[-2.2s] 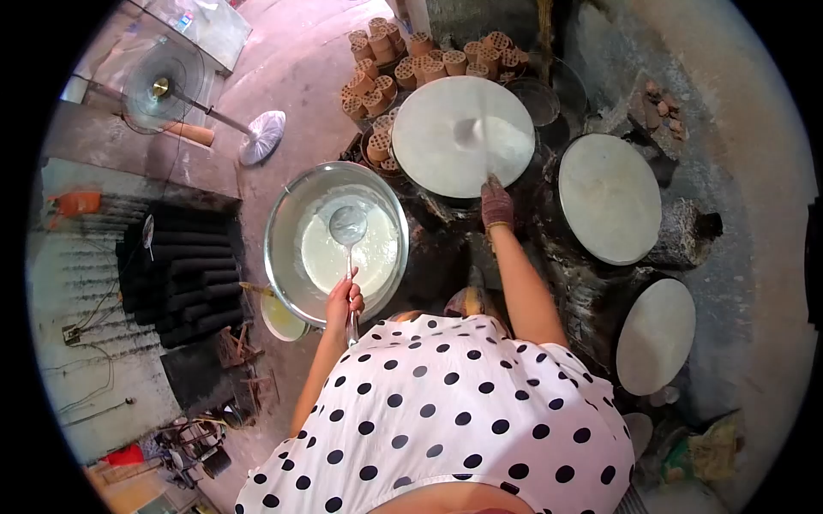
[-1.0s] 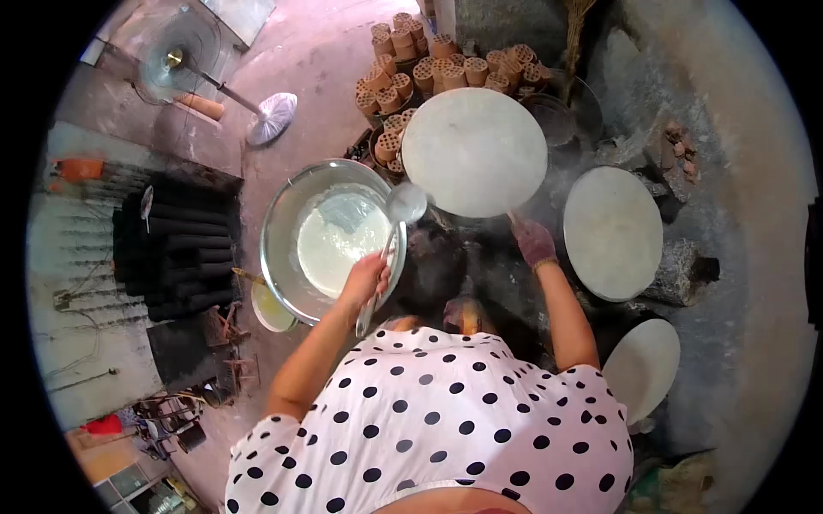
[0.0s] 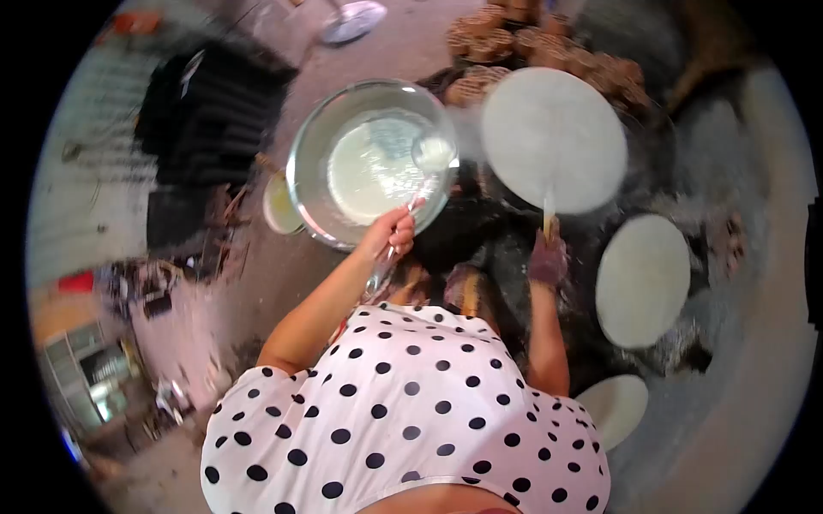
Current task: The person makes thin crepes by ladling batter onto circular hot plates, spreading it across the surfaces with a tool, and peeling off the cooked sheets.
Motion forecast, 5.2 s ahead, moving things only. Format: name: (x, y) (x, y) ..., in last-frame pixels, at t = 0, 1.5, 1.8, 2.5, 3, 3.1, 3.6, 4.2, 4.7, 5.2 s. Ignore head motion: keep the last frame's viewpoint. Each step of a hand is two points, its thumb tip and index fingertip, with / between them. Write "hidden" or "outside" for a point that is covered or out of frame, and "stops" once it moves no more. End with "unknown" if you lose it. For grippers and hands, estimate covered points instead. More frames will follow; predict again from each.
metal ladle: (418, 190) (342, 186) (281, 193) (238, 178) (270, 163) (288, 168) (460, 394) outside (510, 510) (539, 501)
long wooden spreader: (549, 195) (364, 207) (312, 218) (278, 217) (324, 203) (353, 222) (465, 405) outside (473, 505) (489, 500)
left hand: (405, 208)/(422, 203) (340, 193)/(347, 195) (277, 206)/(290, 198) (233, 184)/(242, 184) (259, 178)/(276, 176) (276, 174)/(292, 174) (422, 390)/(443, 389) outside (507, 504)/(515, 506) (535, 497)/(535, 495)
right hand: (535, 235)/(551, 226) (371, 248)/(373, 238) (324, 278)/(326, 253) (302, 275)/(308, 256) (334, 273)/(342, 261) (359, 276)/(371, 273) (401, 425)/(419, 435) (404, 507)/outside (462, 488)/(459, 489) (480, 481)/(478, 482)

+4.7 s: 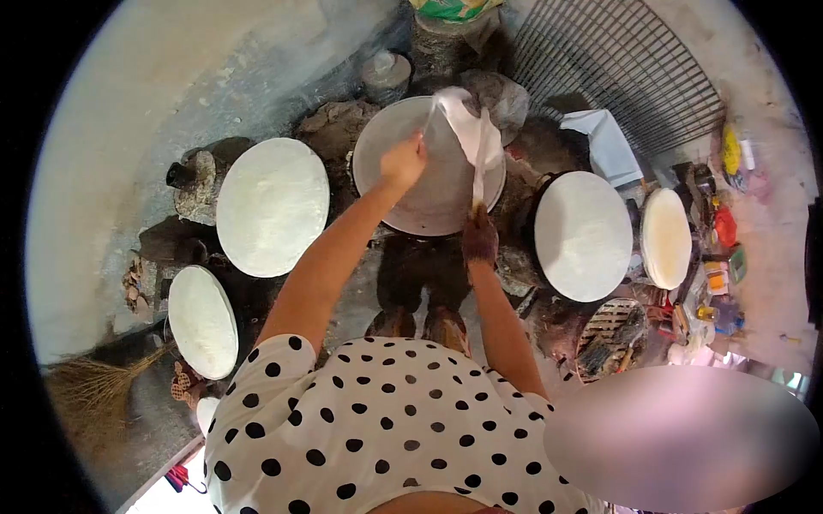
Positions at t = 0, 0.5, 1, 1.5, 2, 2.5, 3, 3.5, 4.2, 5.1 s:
metal ladle: (428, 125) (341, 170) (310, 231) (328, 249) (337, 268) (339, 280) (336, 280) (347, 300) (342, 322) (296, 364)
long wooden spreader: (481, 164) (458, 150) (443, 132) (435, 126) (425, 132) (422, 143) (420, 160) (424, 141) (446, 183) (392, 214)
left hand: (423, 144)/(417, 129) (338, 194)/(347, 181) (308, 261)/(317, 250) (328, 280)/(338, 267) (337, 297)/(348, 285) (342, 307)/(351, 293) (342, 307)/(350, 294) (353, 325)/(359, 313) (346, 348)/(354, 336) (300, 389)/(309, 377)
right hand: (470, 218)/(481, 207) (446, 201)/(456, 191) (447, 179)/(456, 171) (450, 171)/(457, 161) (457, 169)/(457, 158) (465, 176)/(465, 163) (478, 183)/(469, 165) (481, 164)/(473, 150) (501, 209)/(494, 198) (399, 262)/(399, 272)

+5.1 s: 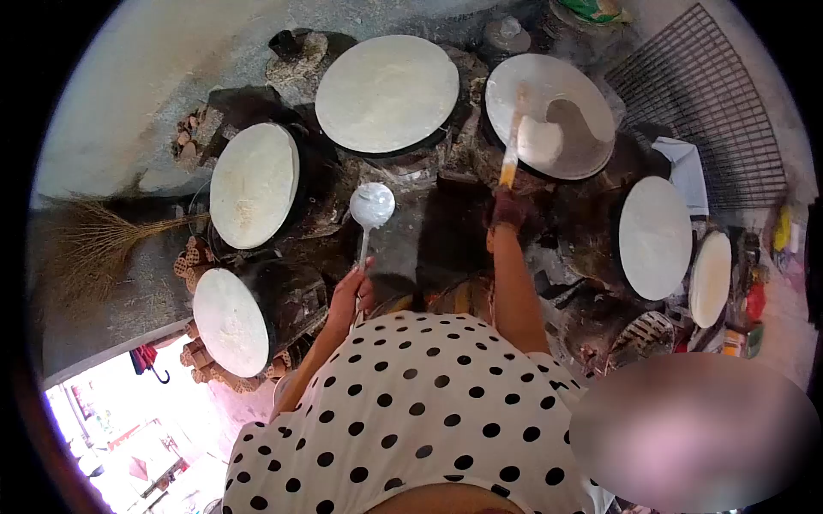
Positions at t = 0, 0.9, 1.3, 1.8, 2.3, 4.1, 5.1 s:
metal ladle: (365, 240) (443, 210) (467, 202) (475, 192) (479, 168) (370, 245) (215, 318)
long wooden spreader: (513, 139) (536, 149) (559, 159) (600, 144) (585, 142) (477, 190) (199, 170)
left hand: (359, 270)/(372, 261) (432, 240)/(445, 233) (457, 230)/(469, 224) (467, 218)/(480, 213) (468, 216)/(478, 202) (361, 269)/(379, 260) (223, 335)/(228, 323)
right hand: (503, 185)/(496, 197) (544, 220)/(548, 219) (570, 221)/(575, 220) (607, 195)/(607, 190) (572, 191)/(578, 185) (575, 187)/(562, 176) (237, 141)/(237, 134)

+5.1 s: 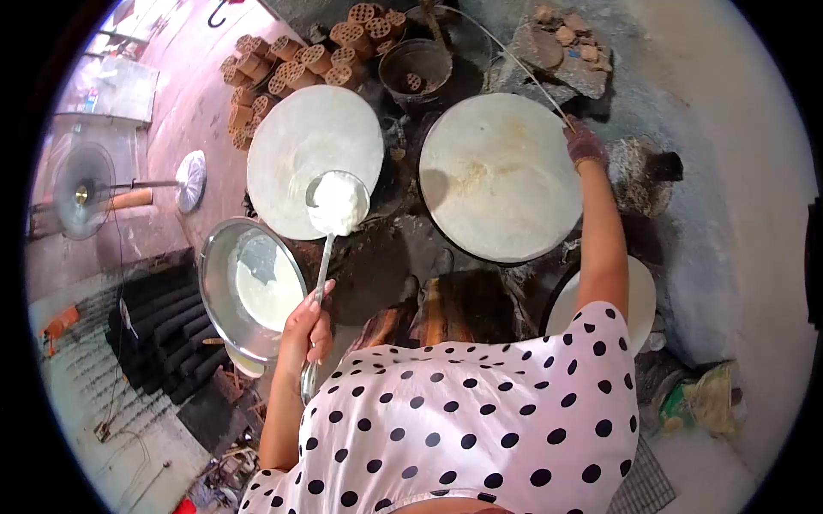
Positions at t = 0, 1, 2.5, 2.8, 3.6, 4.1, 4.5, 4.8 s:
metal ladle: (327, 254) (308, 259) outside outside (432, 369) (546, 207) (537, 150) (480, 88)
long wooden spreader: (518, 62) (609, 52) outside outside (536, 398) (576, 284) (569, 252) (560, 222)
thin cooked crepe: (502, 177) (517, 171) outside outside stops
left hand: (316, 304)/(331, 285) (290, 297)/(309, 277) outside outside (417, 371)/(427, 367) (538, 211)/(540, 208) (514, 167)/(525, 151) (442, 135)/(457, 106)
right hand: (562, 130)/(569, 122) (611, 113)/(620, 119) outside outside (497, 436)/(508, 425) (547, 352)/(571, 341) (526, 302)/(548, 295) (521, 268)/(537, 261)

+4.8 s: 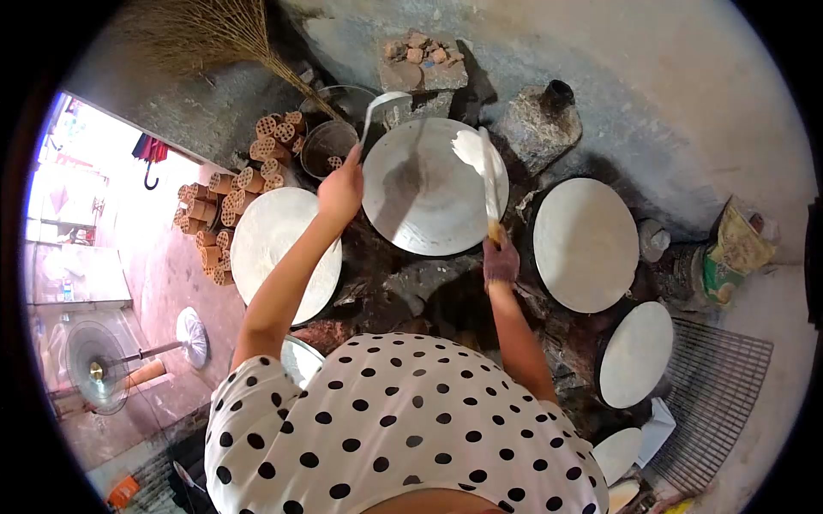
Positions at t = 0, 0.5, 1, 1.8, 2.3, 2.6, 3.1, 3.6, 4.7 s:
metal ladle: (366, 127) (335, 241) (305, 284) (319, 332) (319, 333) (315, 327) (314, 337) (337, 353) (300, 406)
long wooden spreader: (490, 188) (490, 190) (480, 169) (430, 172) (439, 174) (423, 188) (444, 181) (431, 195) (402, 240)
left hand: (361, 173)/(359, 148) (341, 278)/(349, 272) (322, 316)/(334, 322) (347, 358)/(360, 368) (344, 355)/(358, 362) (343, 347)/(355, 356) (345, 359)/(358, 363) (363, 376)/(375, 381) (318, 426)/(329, 431)
right hand: (484, 240)/(494, 229) (482, 233)/(494, 223) (487, 215)/(495, 203) (473, 204)/(471, 186) (481, 200)/(478, 183) (482, 201)/(474, 185) (495, 191)/(485, 178) (493, 202)/(482, 187) (415, 286)/(413, 294)

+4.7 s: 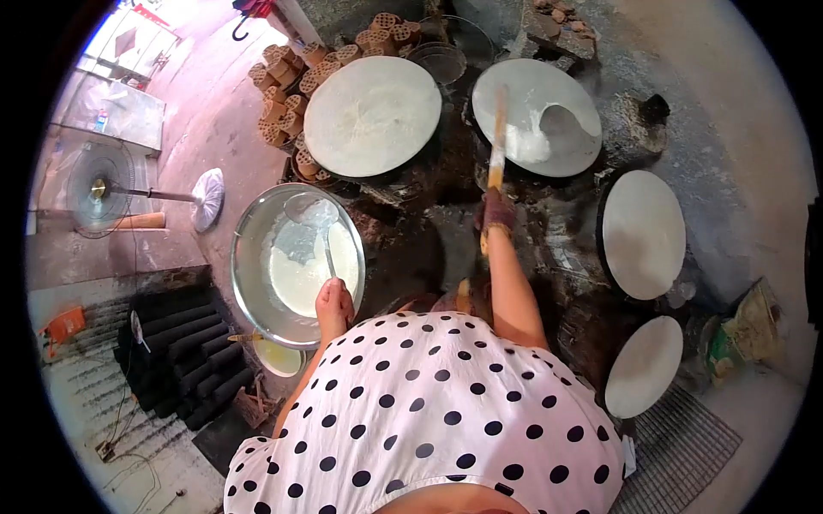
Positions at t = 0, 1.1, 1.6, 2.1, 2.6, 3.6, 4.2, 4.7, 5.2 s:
metal ladle: (327, 245) (393, 181) (424, 170) (407, 178) (413, 181) (524, 135) (514, 164) (491, 251) (606, 305)
long wooden spreader: (499, 141) (576, 166) (598, 142) (568, 137) (569, 128) (541, 142) (560, 130) (519, 227) (586, 263)
left hand: (334, 278)/(343, 290) (398, 223)/(403, 241) (427, 211)/(432, 231) (411, 221)/(416, 238) (416, 223)/(422, 239) (527, 150)/(530, 156) (507, 180)/(518, 181) (474, 270)/(488, 266) (591, 321)/(590, 316)
right hand: (492, 188)/(484, 197) (579, 220)/(568, 231) (597, 183)/(588, 195) (572, 173)/(575, 170) (572, 171)/(573, 165) (546, 206)/(548, 196) (563, 183)/(567, 171) (537, 288)/(544, 286) (577, 347)/(585, 333)

